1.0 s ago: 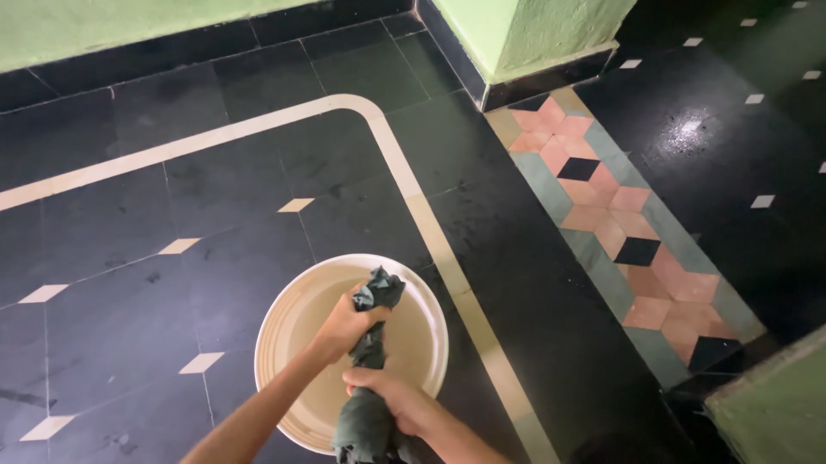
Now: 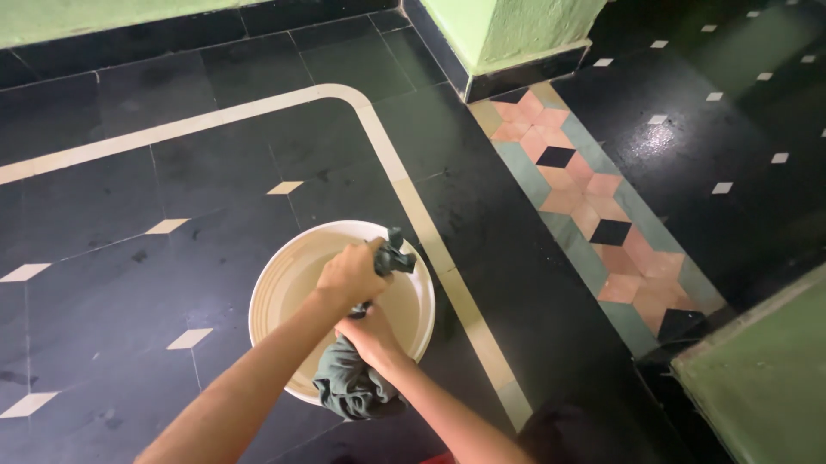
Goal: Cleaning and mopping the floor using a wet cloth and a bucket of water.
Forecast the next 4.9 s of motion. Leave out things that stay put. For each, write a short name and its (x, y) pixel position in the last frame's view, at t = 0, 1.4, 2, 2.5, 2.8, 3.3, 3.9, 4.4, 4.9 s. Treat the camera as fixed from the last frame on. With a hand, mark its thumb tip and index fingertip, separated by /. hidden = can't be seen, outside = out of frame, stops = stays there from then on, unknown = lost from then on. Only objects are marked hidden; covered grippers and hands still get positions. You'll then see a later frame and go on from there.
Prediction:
dark grey cloth: (363, 335) (449, 106) hidden outside outside outside outside outside outside
left hand: (383, 278)/(382, 249) (443, 64)/(445, 33) unknown
right hand: (330, 314)/(337, 316) (489, 147)/(519, 104) outside outside outside outside outside outside outside

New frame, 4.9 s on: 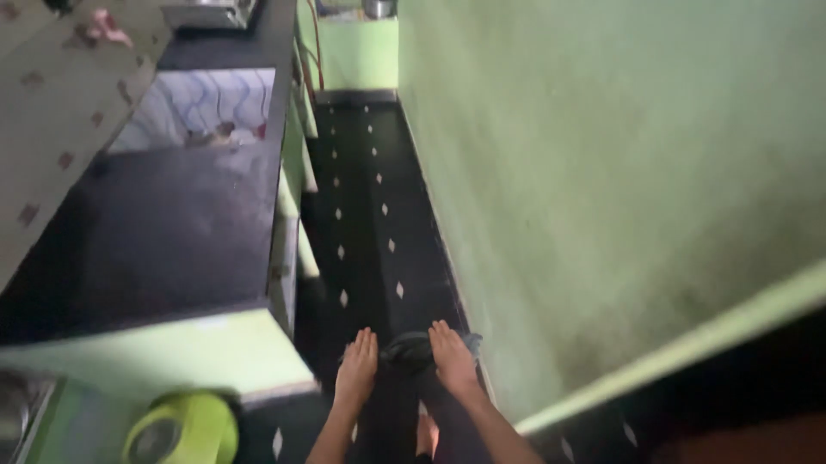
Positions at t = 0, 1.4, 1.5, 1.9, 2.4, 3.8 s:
dark grey cloth: (408, 351) (369, 75) (368, 75) (365, 96) (370, 118) (374, 111)
left hand: (363, 363)/(371, 332) (353, 85)/(354, 72) (352, 85)/(353, 74) (352, 100)/(353, 95) (357, 123)/(359, 121) (356, 117)/(362, 111)
right hand: (444, 359)/(431, 326) (386, 74)/(380, 60) (383, 72)/(378, 60) (379, 91)/(374, 87) (383, 115)/(379, 114) (388, 108)/(383, 102)

